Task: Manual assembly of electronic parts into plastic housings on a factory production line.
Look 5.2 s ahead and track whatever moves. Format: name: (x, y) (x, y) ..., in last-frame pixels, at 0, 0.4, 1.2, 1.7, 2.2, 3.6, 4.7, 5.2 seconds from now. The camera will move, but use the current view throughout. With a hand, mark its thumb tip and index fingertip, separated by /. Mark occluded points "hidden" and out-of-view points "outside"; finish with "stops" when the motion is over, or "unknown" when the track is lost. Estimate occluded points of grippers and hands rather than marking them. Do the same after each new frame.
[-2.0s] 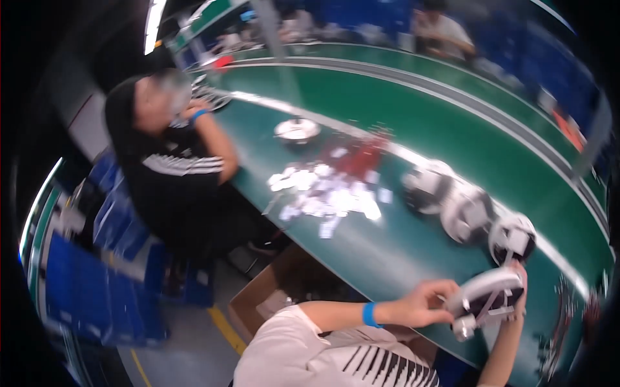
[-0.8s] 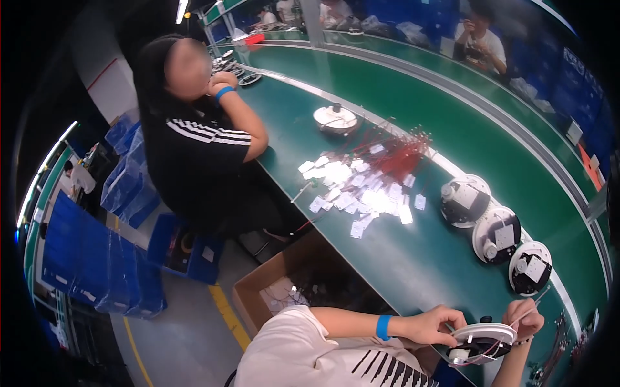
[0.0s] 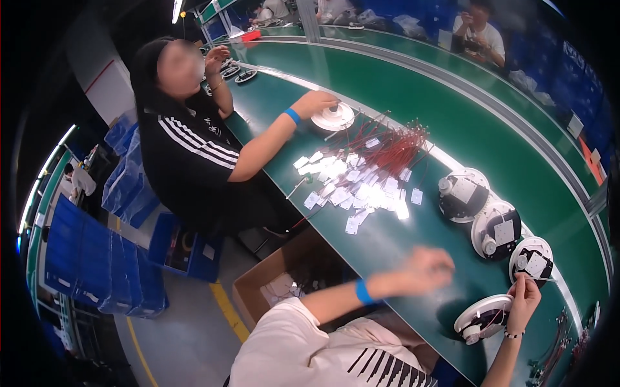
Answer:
red wire with white tag: hidden (345, 178) (380, 145) (426, 180) (446, 206) (499, 324) (513, 329) (501, 322)
red wire with small green circuit board: hidden hidden hidden hidden (553, 349) (508, 325) (484, 341) (499, 329)
left hand: (444, 277)/(446, 267) (358, 175)/(350, 170) (377, 138)/(374, 119) (429, 158)/(440, 164) (454, 202)/(455, 167) (491, 337)/(486, 340) (448, 100)/(426, 53) (508, 266)/(520, 258)
right hand: (523, 276)/(516, 277) (503, 269)/(500, 272) (497, 271)/(497, 276) (540, 330)/(540, 331) (548, 348)/(548, 355) (513, 325)/(508, 325) (499, 336)/(497, 336) (498, 340)/(494, 341)

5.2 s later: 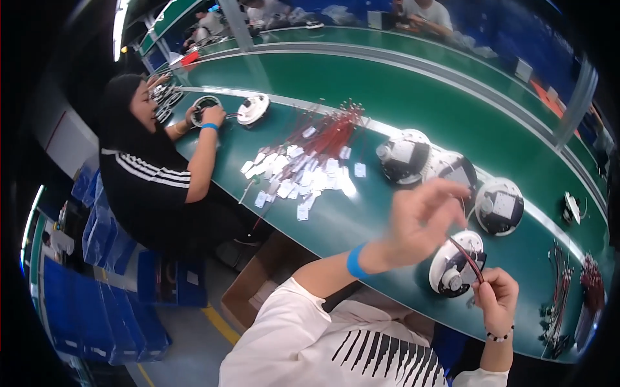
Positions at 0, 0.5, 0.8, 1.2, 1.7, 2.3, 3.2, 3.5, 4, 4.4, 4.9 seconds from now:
round white and black plastic housing: (457, 264) (457, 264) (457, 264) (451, 261) (449, 263) (448, 268) (449, 270) (450, 269) (447, 270) (447, 276) (454, 269)
red wire with white tag: (472, 263) (486, 272) (474, 277) (472, 243) (487, 241) (470, 241) (476, 251) (475, 247) (469, 246) (469, 242) (470, 237)
red wire with small green circuit board: (477, 273) (492, 276) (477, 279) (478, 245) (491, 235) (473, 242) (480, 252) (478, 249) (472, 248) (473, 251) (474, 254)
left hand: (454, 203)/(467, 193) (468, 265)/(462, 266) (460, 275)/(471, 271) (463, 223)/(472, 224) (457, 227)/(447, 232) (458, 231)/(457, 244) (456, 241)/(459, 242) (457, 241)/(461, 241) (456, 241)/(461, 237) stops
right hand: (481, 284)/(476, 286) (490, 280)/(470, 279) (478, 287)/(472, 288) (482, 249)/(485, 248) (487, 250)/(490, 251) (473, 249)/(474, 246) (484, 256)/(486, 253) (486, 251)/(487, 248) (474, 249)/(476, 249) stops

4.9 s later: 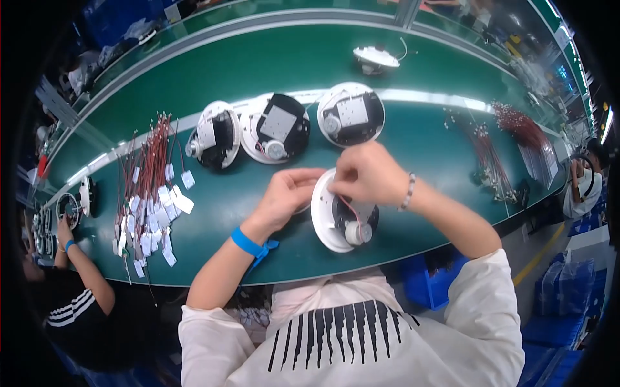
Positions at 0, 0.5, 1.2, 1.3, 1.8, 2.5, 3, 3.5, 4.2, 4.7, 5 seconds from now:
round white and black plastic housing: (345, 211) (345, 220) (340, 218) (338, 222) (340, 223) (335, 226) (94, 173) (106, 187) stops
round white and black plastic housing: (375, 60) (375, 60) (375, 60) (375, 60) (375, 60) (375, 60) (375, 60) (375, 60) (253, 53) hidden (319, 144)
red wire with white tag: (331, 179) (303, 194) (281, 194) (281, 194) (347, 196) (331, 211) hidden hidden hidden hidden hidden
left hand: (325, 187)/(331, 175) (278, 191)/(279, 183) (203, 197)/(192, 182) (254, 182)/(248, 162) (311, 179)/(316, 191) (316, 213)/(321, 206) (101, 171)/(93, 170) (116, 184)/(117, 186) (142, 198)/(132, 183) (226, 170)/(205, 129) (304, 193)/(315, 169)
right hand: (341, 184)/(348, 181) (334, 183)/(326, 184) (340, 153)/(330, 183) (345, 146)/(327, 184) (366, 198)/(359, 182) (346, 202)/(337, 179) (336, 216)/(330, 210) (360, 52)/(369, 56) (313, 62)/(312, 62) (326, 45)/(314, 41) (368, 135)/(338, 91)

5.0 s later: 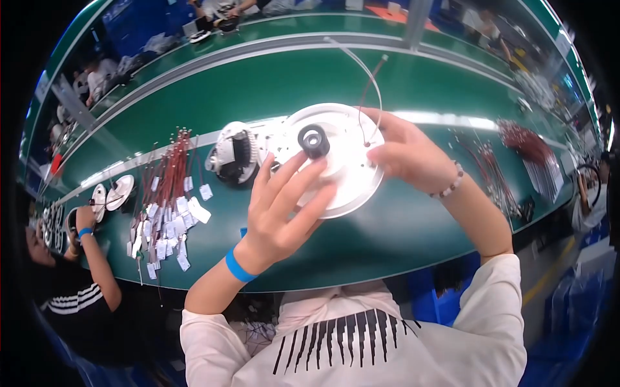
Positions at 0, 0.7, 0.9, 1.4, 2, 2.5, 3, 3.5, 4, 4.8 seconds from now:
round white and black plastic housing: (329, 161) (341, 238) (341, 245) (345, 242) (350, 235) (340, 225) (318, 241) stops
red wire with white tag: hidden hidden hidden (172, 198) (149, 185) (115, 172) (265, 190) (270, 203) (264, 196) (363, 237)
red wire with small green circuit board: hidden hidden hidden hidden hidden hidden hidden (482, 164) (491, 160) (348, 151)
left hand: (316, 205)/(326, 184) (316, 254)/(319, 247) (328, 260)/(330, 252) (181, 192)/(176, 195) (158, 186)/(152, 190) (108, 151)/(114, 146) (262, 163)/(269, 163) (263, 175)/(270, 176) (259, 170)/(265, 172) (361, 225)/(363, 223)
right hand: (372, 154)/(348, 116) (352, 189)/(351, 194) (359, 189)/(360, 195) (357, 191)/(360, 200) (346, 189)/(349, 197) (334, 178)/(337, 186) (457, 152)/(461, 148) (484, 167)/(484, 165) (491, 161)/(495, 157) (375, 185)/(360, 186)

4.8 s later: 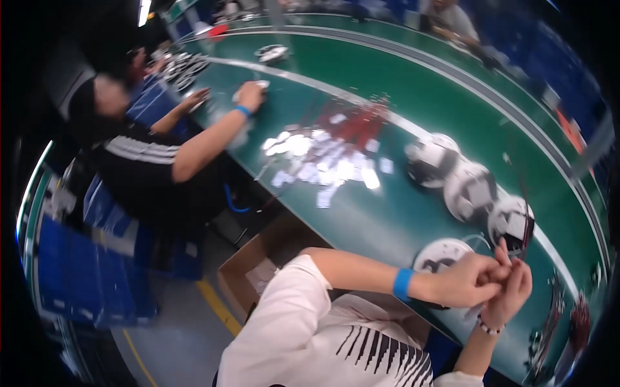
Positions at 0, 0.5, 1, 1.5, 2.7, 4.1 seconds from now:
round white and black plastic housing: (443, 266) (443, 266) (443, 266) (445, 274) (445, 289) (447, 288)
red wire with white tag: (489, 295) (482, 283) (473, 278) (468, 269) stops
red wire with small green circuit board: (523, 232) (480, 288) (462, 282) (458, 269) stops
left hand: (498, 286)/(498, 286) (483, 221)/(497, 221) (488, 244)/(500, 225) (478, 228)/(483, 240) (463, 251)/(449, 259) (456, 260)/(459, 263)
right hand: (521, 267)/(512, 260) (488, 295)/(485, 290) (482, 295)/(485, 284) (468, 283)/(471, 278) (472, 275)/(473, 269) (481, 280)/(481, 276)

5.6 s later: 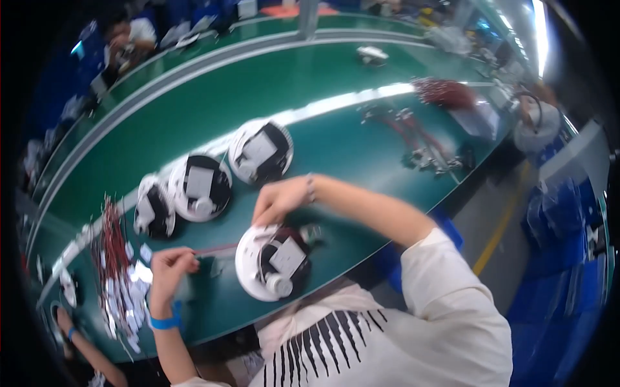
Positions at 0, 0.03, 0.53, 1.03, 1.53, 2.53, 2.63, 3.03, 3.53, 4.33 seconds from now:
round white and black plastic housing: (273, 262) (273, 260) (274, 258) (206, 278) (69, 272) (76, 277) stops
red wire with white tag: (221, 249) (216, 249) (225, 256) (230, 286) hidden hidden hidden hidden hidden hidden
red wire with small green circuit board: (295, 233) (285, 231) (267, 229) (215, 277) hidden hidden hidden hidden hidden hidden
left hand: (195, 255)/(199, 255) (184, 257)/(188, 257) (195, 232)/(191, 211) (189, 286)/(189, 283) (73, 273)/(73, 280) (107, 246)/(102, 249) (118, 241)/(110, 246) (114, 245)/(109, 247) (96, 250)/(95, 253) (117, 258)/(113, 261)
right hand: (260, 226)/(262, 234) (267, 223)/(265, 230) (268, 218)/(262, 224) (281, 228)/(279, 232) (369, 157)/(367, 157) (406, 138)/(406, 129) (397, 138)/(398, 125) (408, 136)/(410, 127) (414, 136)/(417, 135) (457, 98)/(452, 97)

